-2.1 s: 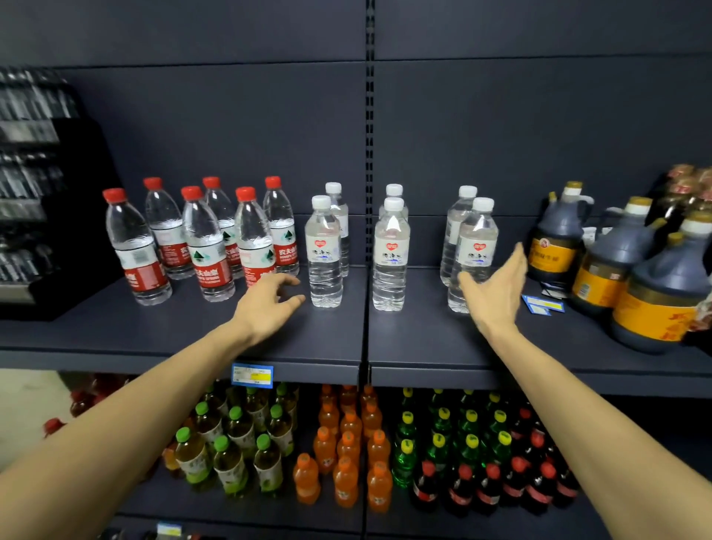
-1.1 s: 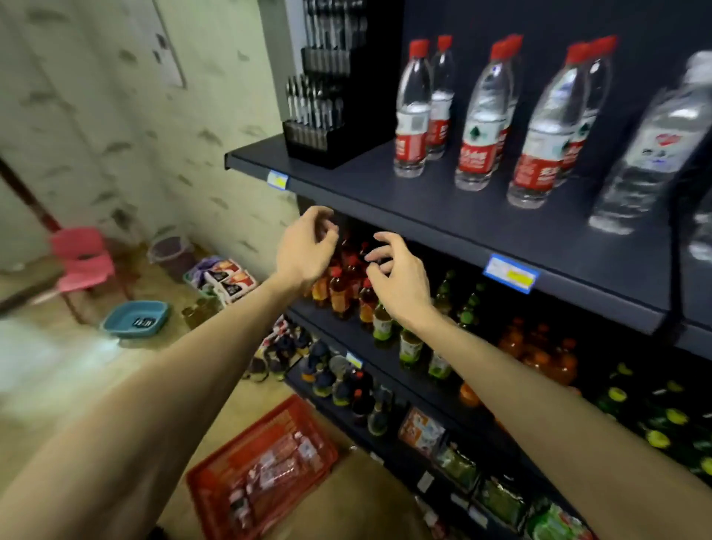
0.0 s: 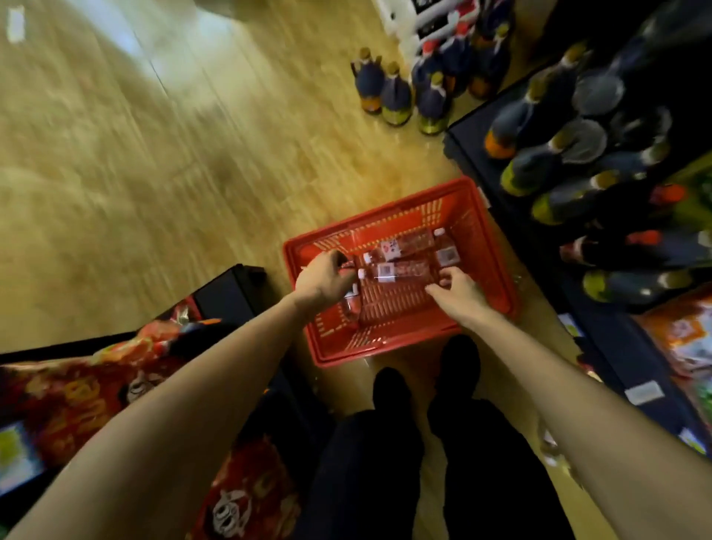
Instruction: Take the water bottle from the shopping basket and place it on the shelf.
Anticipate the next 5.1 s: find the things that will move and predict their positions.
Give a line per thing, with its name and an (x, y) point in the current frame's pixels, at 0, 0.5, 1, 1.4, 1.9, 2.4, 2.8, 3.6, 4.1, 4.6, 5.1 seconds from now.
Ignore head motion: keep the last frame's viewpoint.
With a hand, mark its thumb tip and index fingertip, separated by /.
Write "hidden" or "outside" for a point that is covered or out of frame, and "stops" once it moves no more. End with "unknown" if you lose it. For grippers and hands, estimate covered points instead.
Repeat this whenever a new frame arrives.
red-capped water bottle: (353, 301) (353, 301) (351, 295) (351, 297) (368, 288) (373, 280) (366, 224) hidden hidden hidden hidden
white-capped water bottle: (398, 272) (398, 272) (390, 273) (397, 274) (406, 267) (425, 269) (495, 207) hidden hidden hidden hidden
left hand: (358, 270)/(350, 266) (352, 279)/(352, 263) (345, 279)/(365, 261) (346, 280)/(356, 272) (365, 302)/(348, 289) (384, 319)/(373, 302) (392, 272)/(382, 242) unknown
right hand: (427, 286)/(439, 276) (402, 271)/(409, 264) (401, 286)/(395, 263) (409, 285)/(405, 265) (406, 285)/(417, 272) (412, 284)/(430, 275) (461, 228)/(497, 215) unknown

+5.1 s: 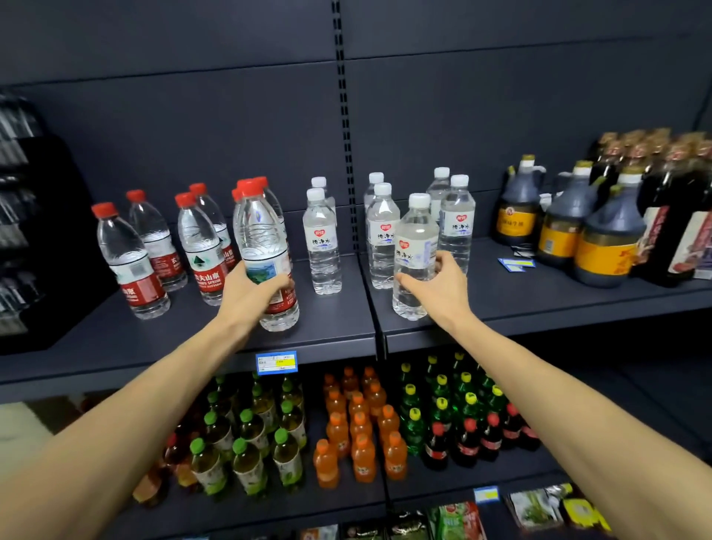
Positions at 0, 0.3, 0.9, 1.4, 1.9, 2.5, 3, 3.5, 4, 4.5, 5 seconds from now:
red-capped water bottle: (267, 258) (249, 257) (199, 283) (52, 360) (60, 330) (99, 290) (105, 289) (113, 289) (115, 283) stops
white-capped water bottle: (415, 257) (401, 259) (394, 283) (394, 283) (394, 283) (394, 283) (394, 283) hidden hidden hidden hidden
left hand: (286, 283)/(275, 262) (273, 283)/(261, 263) (226, 302)/(210, 286) (82, 378)/(63, 366) (26, 376)/(15, 360) outside outside outside outside outside outside
right hand: (397, 276)/(422, 257) (392, 282)/(406, 260) (315, 253)/(325, 222) (3, 348)/(49, 324) (22, 318)/(44, 302) (46, 290)/(88, 265) (72, 329)/(111, 294) (77, 336)/(118, 310) (67, 337)/(134, 302) (5, 367)/(30, 353) outside

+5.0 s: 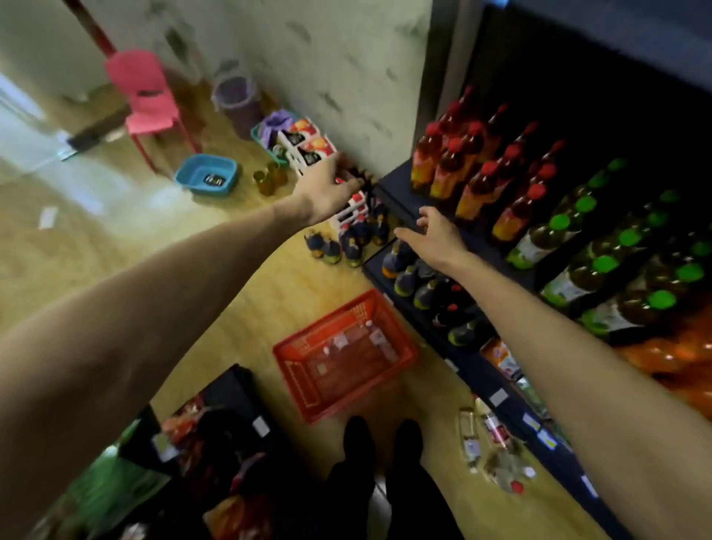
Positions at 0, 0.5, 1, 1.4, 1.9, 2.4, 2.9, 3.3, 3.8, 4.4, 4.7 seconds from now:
white-capped water bottle: (382, 342) (382, 342) (382, 342) (377, 338) (378, 342) (377, 345) (382, 318) (412, 253) (462, 205) (662, 57) outside
white-capped water bottle: (346, 337) (346, 337) (346, 337) (353, 332) (349, 340) (340, 345) (332, 314) (341, 256) (361, 196) (502, 22) outside
left hand: (361, 190)/(351, 186) (344, 313)/(339, 311) (349, 336)/(342, 332) (354, 342)/(345, 330) (353, 350)/(341, 342) (345, 353)/(332, 346) (337, 322)/(324, 309) (349, 261)/(326, 229) (381, 190)/(367, 169) (515, 17)/outside outside
right hand: (394, 228)/(416, 214) (377, 319)/(389, 314) (369, 339)/(377, 336) (370, 349)/(381, 332) (372, 351)/(384, 344) (371, 351)/(380, 346) (371, 328)/(381, 321) (398, 268)/(411, 259) (442, 223)/(464, 207) (609, 101)/(674, 52) outside

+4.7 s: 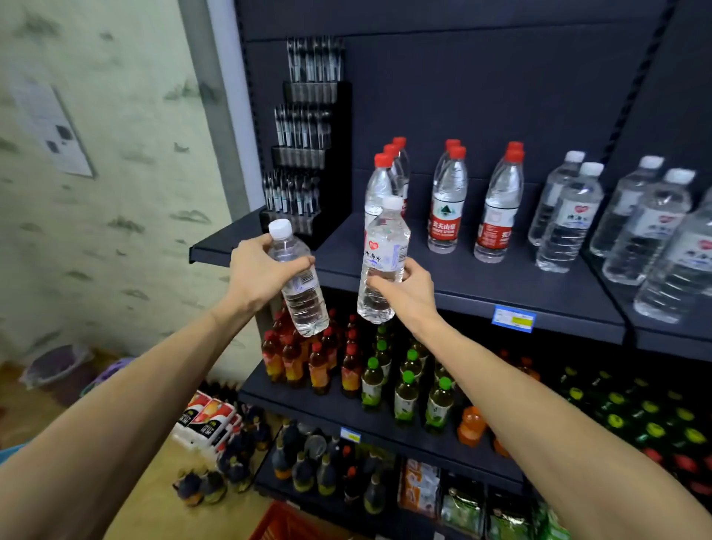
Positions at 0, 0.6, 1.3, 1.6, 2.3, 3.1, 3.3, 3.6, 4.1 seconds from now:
white-capped water bottle: (383, 261) (541, 244) (595, 251) (587, 244) (581, 238) stops
white-capped water bottle: (298, 278) (448, 234) (509, 234) (490, 239) (453, 251) (443, 252) (434, 255) (444, 277) (603, 284)
left hand: (310, 261)/(298, 252) (473, 211)/(454, 203) (541, 215)/(523, 201) (521, 221)/(507, 204) (484, 232)/(463, 217) (473, 232)/(451, 217) (470, 232)/(445, 220) (452, 204)/(426, 203) (523, 246)/(513, 250)
right hand: (370, 282)/(382, 267) (527, 267)/(539, 254) (586, 275)/(588, 252) (588, 271)/(578, 251) (552, 257)/(603, 236) (513, 284)/(542, 245) (432, 309)/(442, 276) (426, 323)/(437, 292) (583, 325)/(609, 295)

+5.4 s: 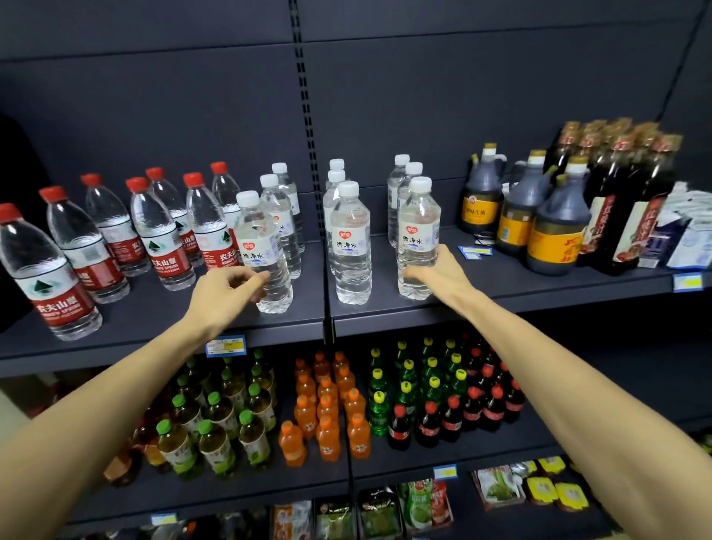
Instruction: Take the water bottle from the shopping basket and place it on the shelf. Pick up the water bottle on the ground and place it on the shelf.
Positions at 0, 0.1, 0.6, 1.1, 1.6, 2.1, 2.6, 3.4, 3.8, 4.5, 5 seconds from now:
left hand: (267, 269)/(261, 294) (268, 270)/(263, 295) (282, 278)/(282, 296) (263, 271)/(260, 293) (270, 275)/(241, 271) (282, 276)/(260, 266) (258, 274)/(239, 271) (155, 342)/(160, 339) (127, 442)/(125, 432) outside outside
right hand: (401, 274)/(418, 259) (399, 269)/(422, 257) (399, 271)/(424, 253) (405, 248)/(451, 217) (329, 276)/(364, 245) (336, 276)/(359, 248) (348, 256)/(387, 227) (222, 354)/(217, 351) (184, 446)/(183, 443) outside outside

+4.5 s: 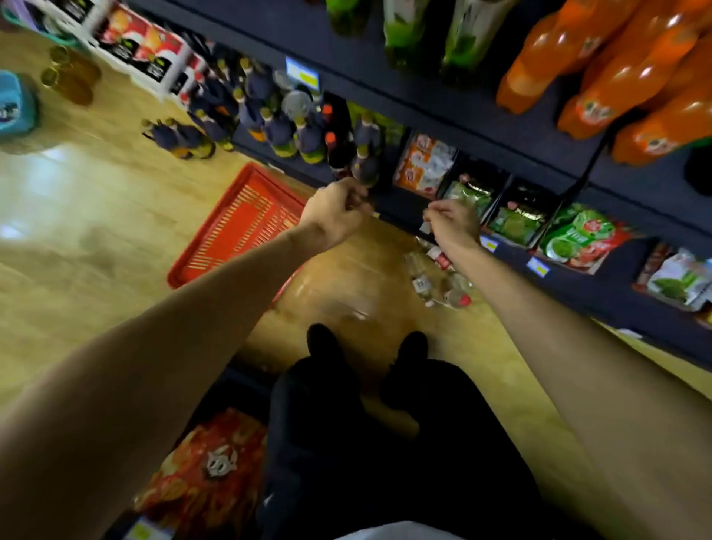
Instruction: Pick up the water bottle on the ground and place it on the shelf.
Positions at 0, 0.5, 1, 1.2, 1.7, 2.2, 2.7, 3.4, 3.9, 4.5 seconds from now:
red-capped water bottle: (456, 297) (456, 297) (456, 297) (456, 297) (456, 297) (456, 296) (446, 297) (388, 276) (341, 264) (340, 268)
white-capped water bottle: (458, 282) (458, 282) (458, 282) (458, 282) (458, 282) (464, 278) (469, 282) (423, 259) (385, 258) (379, 260)
left hand: (367, 211)/(366, 203) (413, 248)/(407, 248) (427, 264)/(421, 266) (432, 266)/(425, 273) (433, 284)/(426, 285) (465, 287)/(458, 295) (453, 292)/(447, 294) (390, 268)/(386, 274) (345, 261)/(341, 263) (353, 269)/(330, 253)
right hand: (426, 215)/(426, 214) (471, 263)/(472, 264) (473, 269)/(482, 270) (469, 269)/(481, 269) (462, 270)/(479, 267) (458, 280)/(474, 270) (467, 286)/(480, 275) (420, 263)/(432, 248) (382, 264)/(388, 245) (366, 270)/(383, 245)

